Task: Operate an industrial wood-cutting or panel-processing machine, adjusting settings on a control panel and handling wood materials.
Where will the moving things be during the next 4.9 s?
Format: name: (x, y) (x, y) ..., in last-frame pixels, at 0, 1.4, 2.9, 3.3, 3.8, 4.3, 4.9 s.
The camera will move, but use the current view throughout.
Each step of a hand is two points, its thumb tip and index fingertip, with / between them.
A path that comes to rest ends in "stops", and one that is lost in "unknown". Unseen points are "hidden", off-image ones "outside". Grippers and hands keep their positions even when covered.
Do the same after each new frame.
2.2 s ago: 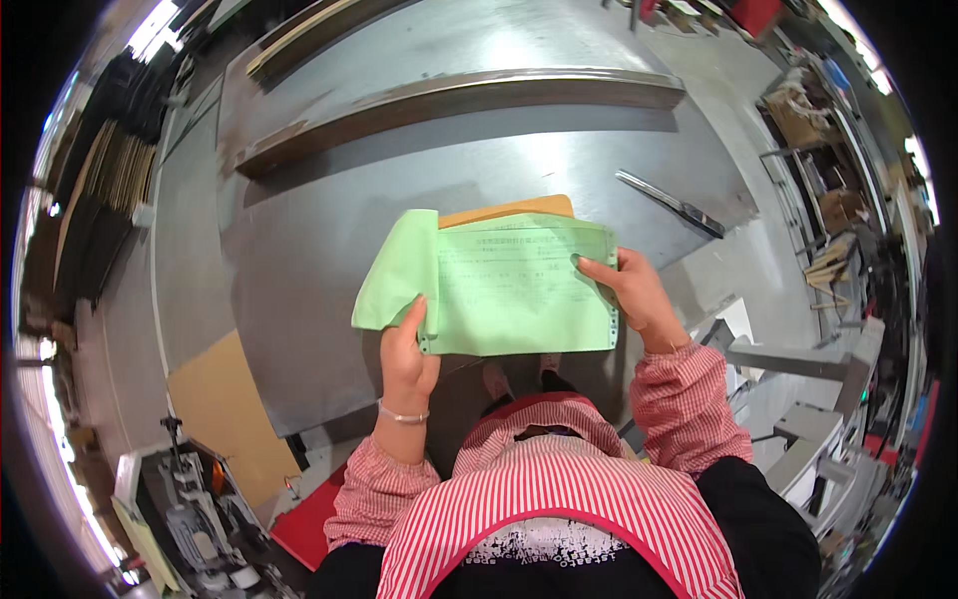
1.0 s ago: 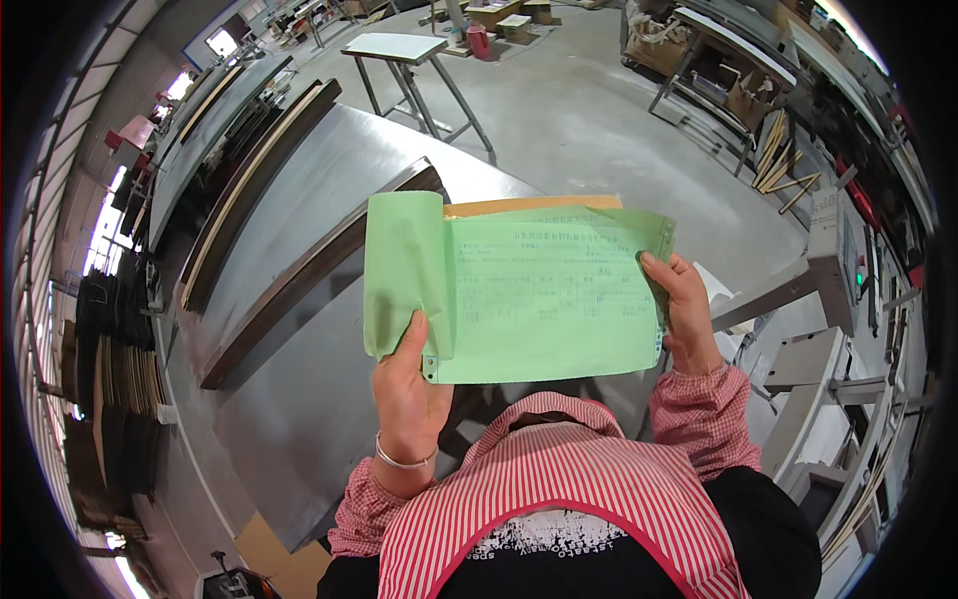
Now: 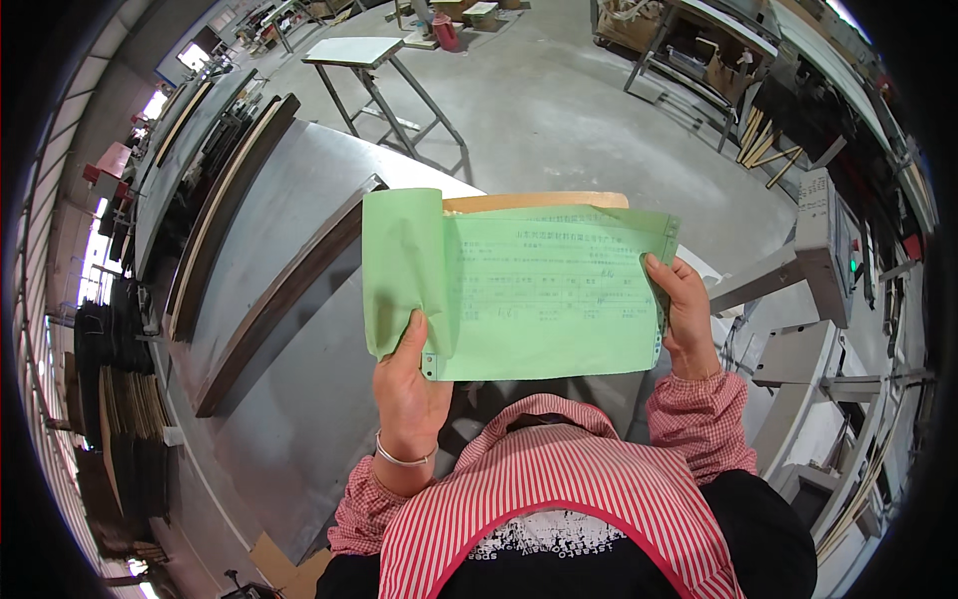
clipboard with green papers: (543, 289) (636, 132) outside outside outside outside (290, 1)
left hand: (417, 316)/(424, 279) (560, 131)/(555, 121) outside outside outside outside (280, 9)/(284, 8)
right hand: (651, 259)/(637, 257) (695, 143)/(687, 144) outside outside outside outside outside

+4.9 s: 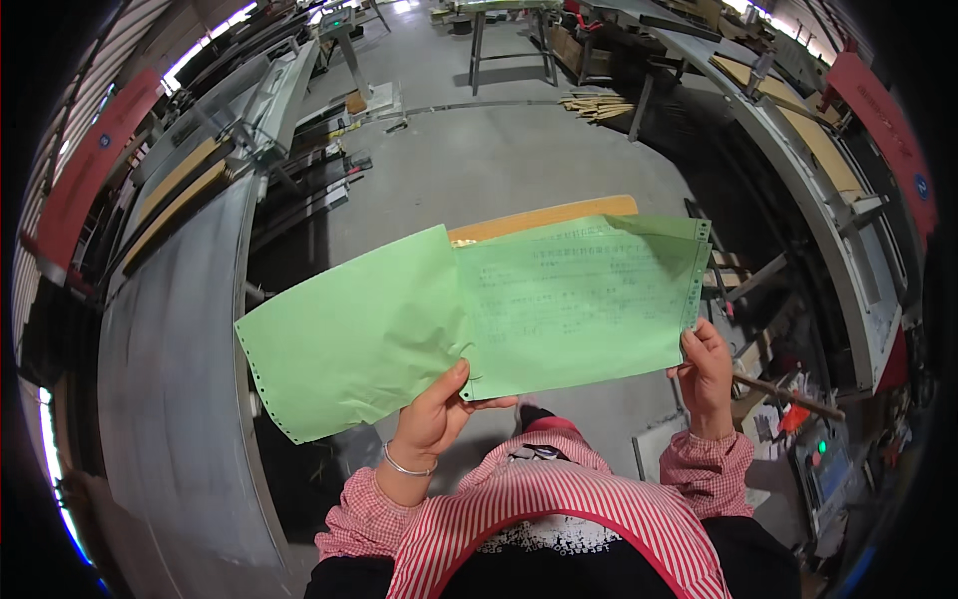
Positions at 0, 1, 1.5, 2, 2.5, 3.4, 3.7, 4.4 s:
clipboard with green papers: (569, 299) (447, 18) (416, 5) outside outside outside outside outside
left hand: (459, 361)/(491, 343) (414, 24)/(424, 27) (397, 11)/(401, 13) outside outside outside outside outside
right hand: (688, 331)/(681, 331) (489, 17)/(487, 20) (442, 0)/(442, 3) outside outside outside outside outside

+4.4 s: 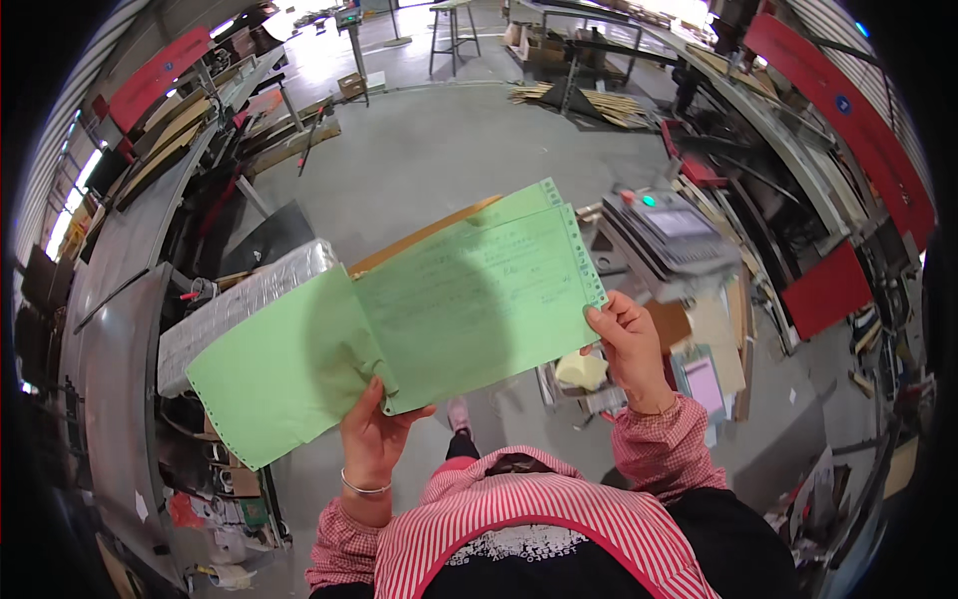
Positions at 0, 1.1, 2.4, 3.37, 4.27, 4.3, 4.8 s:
clipboard with green papers: (472, 299) (454, 33) (419, 1) outside outside stops
left hand: (373, 378)/(391, 354) (424, 40)/(433, 42) (407, 5)/(410, 6) outside outside outside outside
right hand: (594, 310)/(588, 313) (493, 32)/(491, 34) (449, 3)/(448, 5) outside outside stops

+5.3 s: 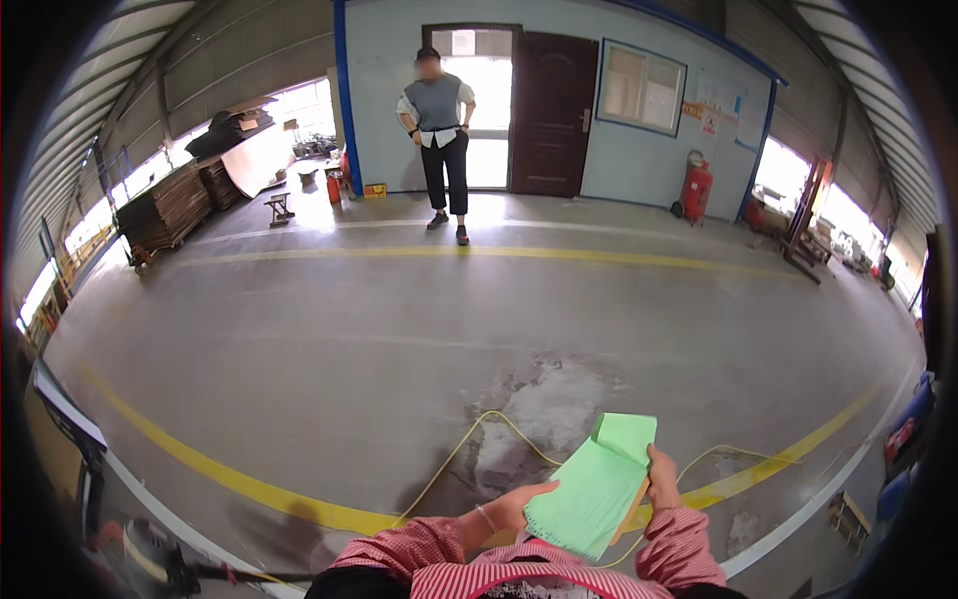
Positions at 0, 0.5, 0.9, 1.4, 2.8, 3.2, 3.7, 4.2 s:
clipboard with green papers: (593, 491) (515, 233) (523, 257) (515, 218) (507, 181) (511, 189) (510, 190) (500, 199)
left hand: (555, 483)/(574, 490) (488, 253)/(495, 257) (494, 261)/(503, 262) (486, 239)/(494, 234) (480, 186)/(488, 188) (486, 197)/(494, 203) (485, 195)/(493, 203) (493, 179)/(509, 184)
right hand: (650, 443)/(637, 446) (548, 218)/(541, 229) (543, 237)/(548, 240) (553, 194)/(545, 201) (535, 171)/(531, 175) (536, 172)/(532, 177) (536, 177)/(533, 180) (536, 190)/(530, 195)

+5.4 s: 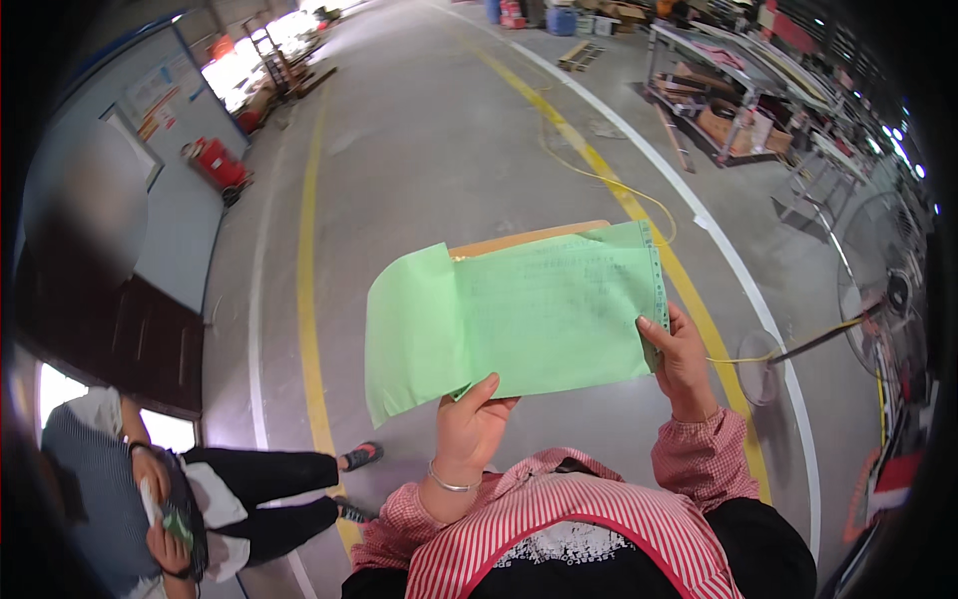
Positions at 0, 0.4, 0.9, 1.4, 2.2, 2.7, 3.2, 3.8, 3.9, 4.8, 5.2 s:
clipboard with green papers: (551, 311) (645, 231) (754, 173) (760, 130) (811, 128) (843, 139) (870, 165) (890, 182) (892, 185) (896, 204) (894, 199)
left hand: (491, 377)/(483, 344) (591, 249)/(598, 234) (715, 168)/(722, 167) (732, 124)/(736, 125) (791, 117)/(795, 121) (829, 128)/(831, 132) (858, 153)/(859, 156) (882, 172)/(883, 175) (884, 175)/(885, 177) (890, 193)/(890, 196) (891, 192)/(889, 190)
right hand: (645, 314)/(638, 296) (711, 295)/(693, 293) (744, 314)/(734, 317) (757, 216)/(751, 219) (773, 238)/(769, 242) (813, 216)/(811, 222) (843, 251)/(841, 253) (874, 239)/(873, 242) (875, 246)/(873, 249) (904, 215)/(900, 212) (899, 208)/(897, 207)

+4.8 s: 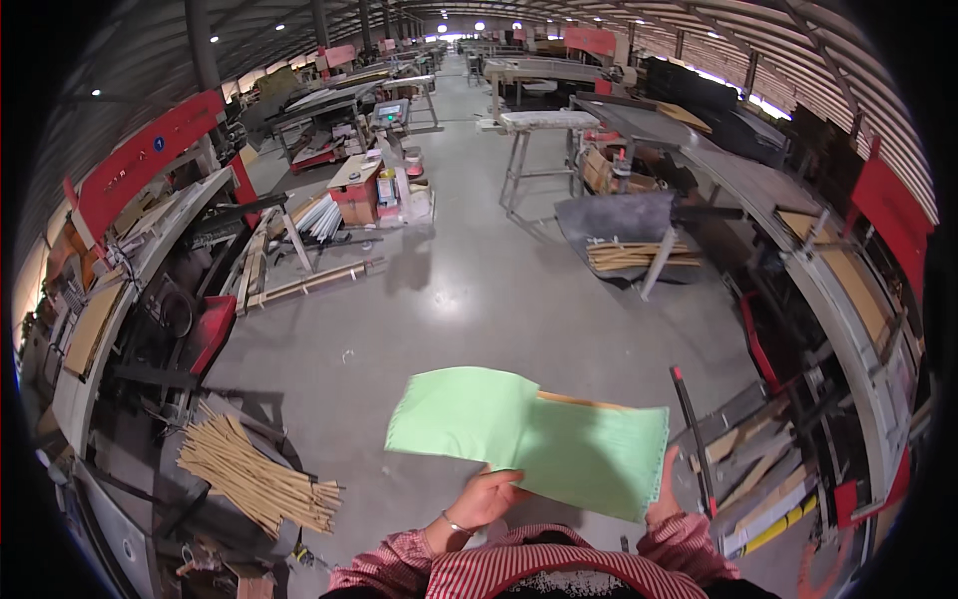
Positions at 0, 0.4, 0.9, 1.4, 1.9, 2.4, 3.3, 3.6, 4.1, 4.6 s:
clipboard with green papers: (587, 454) (515, 261) (464, 164) (462, 127) (461, 107) (424, 127) (444, 86) (443, 81) (449, 72) (442, 77)
left hand: (514, 477)/(525, 458) (483, 264)/(467, 253) (437, 161)/(441, 166) (451, 127)/(448, 131) (452, 106)/(450, 112) (419, 127)/(417, 129) (438, 86)/(437, 88) (438, 80)/(438, 82) (444, 72)/(444, 73) (438, 77)/(437, 78)
right hand: (673, 446)/(630, 439) (559, 259)/(544, 266) (483, 160)/(477, 168) (501, 126)/(498, 133) (477, 97)/(477, 101) (467, 88)/(468, 91) (476, 101)/(477, 102) (455, 78)/(455, 80) (469, 90)/(471, 92) (453, 69)/(453, 72)

